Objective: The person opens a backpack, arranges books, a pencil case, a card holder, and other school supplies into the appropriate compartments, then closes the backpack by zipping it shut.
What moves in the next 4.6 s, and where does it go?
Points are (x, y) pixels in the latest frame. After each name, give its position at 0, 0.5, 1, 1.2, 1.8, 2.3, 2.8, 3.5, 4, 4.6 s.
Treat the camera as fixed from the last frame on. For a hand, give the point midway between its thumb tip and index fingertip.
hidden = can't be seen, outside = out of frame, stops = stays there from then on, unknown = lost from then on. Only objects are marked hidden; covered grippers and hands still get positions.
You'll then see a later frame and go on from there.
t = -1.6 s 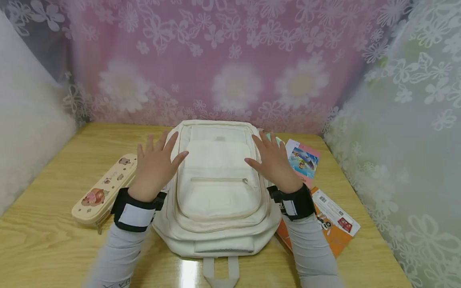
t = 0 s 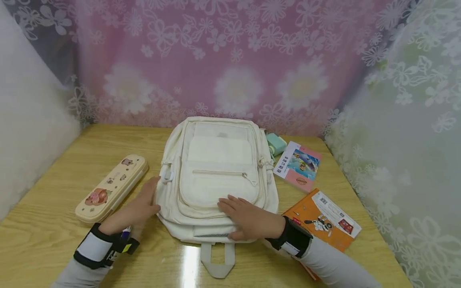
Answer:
left hand: (165, 192) (205, 200) (223, 210) (217, 197) (211, 183) (212, 183) (220, 188) (238, 218) (234, 217) (203, 215)
right hand: (226, 219) (277, 173) (286, 175) (284, 173) (273, 171) (285, 192) (250, 220) (239, 217) (245, 211) (247, 198)

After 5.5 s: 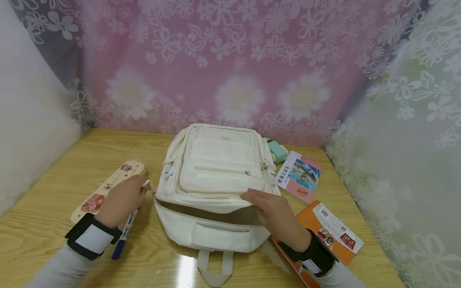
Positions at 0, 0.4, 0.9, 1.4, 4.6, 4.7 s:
pink and white book with blue picture: (299, 176) (299, 176) (299, 176) (299, 176) (291, 193) (280, 218)
left hand: (154, 186) (165, 164) (204, 182) (206, 191) (212, 176) (209, 170)
right hand: (251, 199) (255, 202) (256, 191) (284, 169) (298, 170) (285, 183)

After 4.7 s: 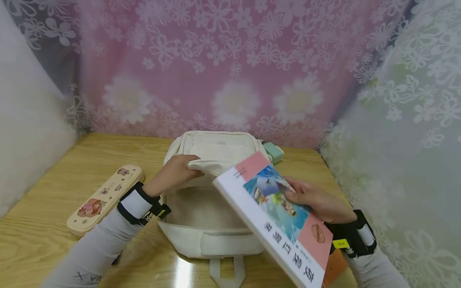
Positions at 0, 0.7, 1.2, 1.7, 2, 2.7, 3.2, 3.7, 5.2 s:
pink and white book with blue picture: (277, 216) hidden hidden (209, 188) stops
orange book: (334, 266) (334, 266) (334, 266) (334, 266) (334, 266) (323, 250) (321, 253) (333, 252) hidden
left hand: (207, 172) (226, 163) (223, 168) (219, 164) (216, 170) (212, 181) (213, 182) (212, 174) (214, 163)

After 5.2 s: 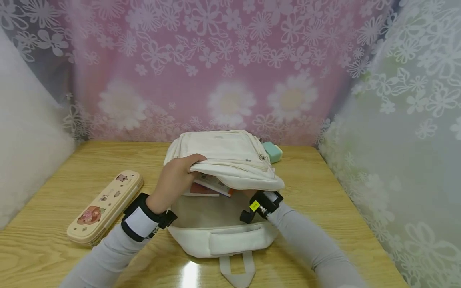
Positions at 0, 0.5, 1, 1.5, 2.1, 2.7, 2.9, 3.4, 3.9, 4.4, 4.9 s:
left hand: (208, 165) (211, 168) (211, 171) (210, 220) (172, 183) (172, 194) (171, 193) (166, 184) (166, 197) (169, 238) (191, 248)

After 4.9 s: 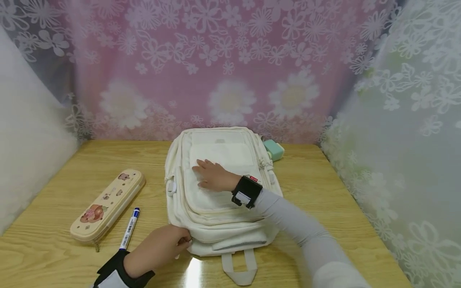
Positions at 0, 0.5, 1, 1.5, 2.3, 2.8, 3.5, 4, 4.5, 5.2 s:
left hand: (192, 247) (187, 242) (179, 224) (181, 218) (184, 204) (239, 225) (233, 229) (233, 230) (229, 179) (263, 164)
right hand: (198, 177) (190, 244) (188, 254) (204, 241) (284, 225) (286, 228) (284, 182) (277, 176) (267, 170) (269, 173)

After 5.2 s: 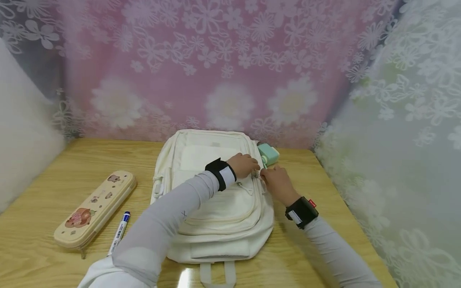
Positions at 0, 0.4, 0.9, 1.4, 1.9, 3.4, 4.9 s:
left hand: (259, 169) (259, 171) (258, 171) (258, 173) (237, 211) (177, 228) (187, 168)
right hand: (265, 178) (269, 192) (264, 229) (237, 240) (242, 230) (238, 210) (241, 212)

